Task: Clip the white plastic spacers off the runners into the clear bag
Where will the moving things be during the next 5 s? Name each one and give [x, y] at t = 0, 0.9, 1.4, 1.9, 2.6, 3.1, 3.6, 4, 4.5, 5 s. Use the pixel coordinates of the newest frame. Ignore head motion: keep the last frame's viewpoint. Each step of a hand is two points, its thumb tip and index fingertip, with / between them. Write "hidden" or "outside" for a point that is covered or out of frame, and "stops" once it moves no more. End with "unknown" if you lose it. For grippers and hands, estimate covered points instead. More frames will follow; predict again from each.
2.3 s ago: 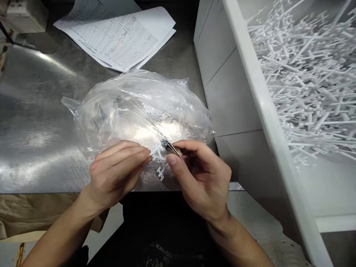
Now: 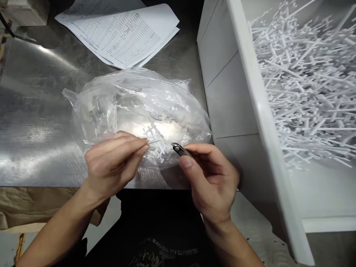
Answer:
metal nail clipper: [181, 151] [179, 143] [172, 151] [182, 146] [183, 144] [187, 140] [178, 146] [180, 138] [175, 157] [178, 151]
white plastic runner with spacers: [155, 142] [160, 132] [161, 134] [158, 128] [170, 155] [170, 149] [168, 151] [171, 146] [165, 139] [166, 136]
left hand: [147, 146]/[151, 146] [147, 136]/[154, 136] [146, 137]/[153, 139] [147, 133]/[152, 132] [147, 152]/[163, 152] [147, 147]/[161, 150] [149, 150]/[167, 151] [148, 147]/[162, 149] [144, 143]/[162, 144] [145, 142]/[162, 140]
right hand: [177, 154]/[181, 150] [177, 146]/[177, 144] [166, 156]/[170, 148] [177, 151]/[182, 145] [176, 150]/[184, 142] [182, 145]/[186, 141] [170, 152]/[177, 146] [181, 138]/[181, 140] [169, 163]/[174, 155] [177, 150]/[177, 150]

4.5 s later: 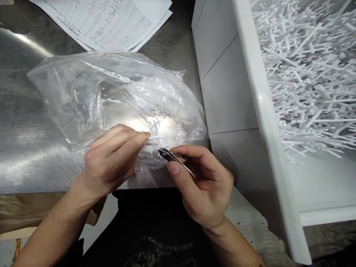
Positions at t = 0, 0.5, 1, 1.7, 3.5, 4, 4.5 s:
metal nail clipper: [169, 156] [172, 149] [175, 145] [175, 142] [185, 197] [190, 197] [199, 198]
left hand: [137, 141]/[155, 142] [137, 140]/[155, 137] [138, 140]/[150, 139] [139, 139]/[149, 138] unknown
right hand: [162, 162]/[168, 153] [171, 148]/[171, 148] [170, 148]/[175, 145] [174, 141]/[175, 141] [189, 227]/[180, 185] unknown

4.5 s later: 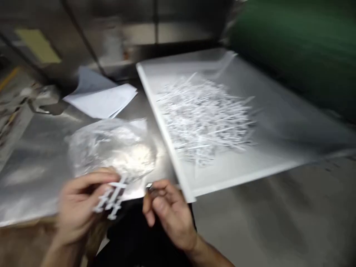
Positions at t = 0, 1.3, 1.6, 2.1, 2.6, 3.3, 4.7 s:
metal nail clipper: [151, 188] [133, 160] [134, 160] [134, 161] [137, 158] [133, 163] [139, 164]
white plastic runner with spacers: hidden [133, 174] [134, 175] [134, 174] [136, 171] [136, 172] [132, 166]
right hand: [151, 204]/[147, 192] [130, 165]/[133, 164] [130, 165]/[132, 164] [131, 166]/[132, 164] [134, 162]/[135, 163] [131, 169]/[130, 166] [137, 167]/[136, 165]

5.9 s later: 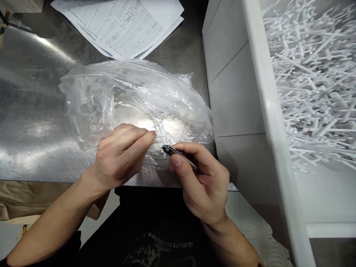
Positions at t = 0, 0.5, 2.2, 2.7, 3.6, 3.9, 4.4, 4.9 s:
metal nail clipper: [172, 151] [176, 145] [181, 147] [182, 142] [179, 151] [178, 152] [181, 143] [179, 162]
white plastic runner with spacers: [162, 136] [164, 132] [167, 157] [170, 155] [169, 154] [170, 154] [172, 151] [166, 144]
left hand: [143, 139]/[155, 140] [147, 133]/[157, 134] [150, 153]/[154, 167] [150, 155]/[154, 168] [152, 151]/[148, 166] [155, 152]/[155, 165] [154, 150]/[160, 159] [153, 144]/[163, 151]
right hand: [169, 155]/[169, 150] [175, 141]/[172, 147] [173, 150]/[175, 144] [179, 142]/[178, 142] [171, 156]/[174, 147] [171, 158]/[173, 146] [178, 142]/[177, 141] [172, 166]/[177, 158]

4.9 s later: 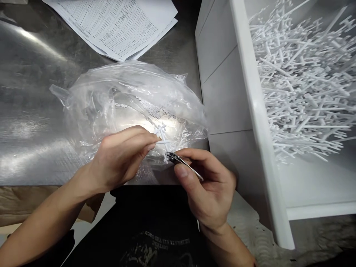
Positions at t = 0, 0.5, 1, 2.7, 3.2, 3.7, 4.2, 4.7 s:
metal nail clipper: [176, 159] [177, 160] [176, 147] hidden [168, 167] [164, 166] [172, 173] [188, 200]
white plastic runner with spacers: [164, 142] [163, 140] [164, 138] [19, 206] hidden hidden hidden hidden
left hand: [150, 143]/[160, 149] [149, 143]/[158, 147] [150, 137]/[156, 140] [28, 212]/[26, 211] unknown
right hand: [169, 163]/[174, 155] [169, 164]/[174, 156] [176, 144]/[174, 146] unknown

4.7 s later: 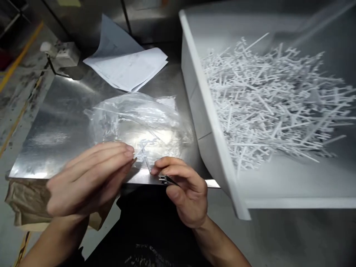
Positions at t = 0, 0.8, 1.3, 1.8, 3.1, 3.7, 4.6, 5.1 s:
metal nail clipper: [166, 180] [143, 179] [163, 148] [160, 148] [159, 152] [161, 143] [167, 152] [169, 151]
white plastic runner with spacers: [142, 152] [129, 159] [153, 155] [154, 158] [155, 157] [161, 154] [153, 148] [154, 145]
left hand: [129, 163]/[140, 153] [136, 160]/[140, 156] [148, 157]/[148, 160] [147, 161]/[150, 161] [147, 154]/[153, 159] [152, 154]/[156, 156] [146, 153]/[150, 152] [148, 148]/[151, 147]
right hand: [165, 189]/[163, 173] [143, 189]/[135, 171] [159, 152]/[160, 146] [157, 154]/[157, 146] [155, 154]/[154, 150] [161, 145]/[158, 146] [165, 155]/[164, 150] [167, 154]/[166, 149]

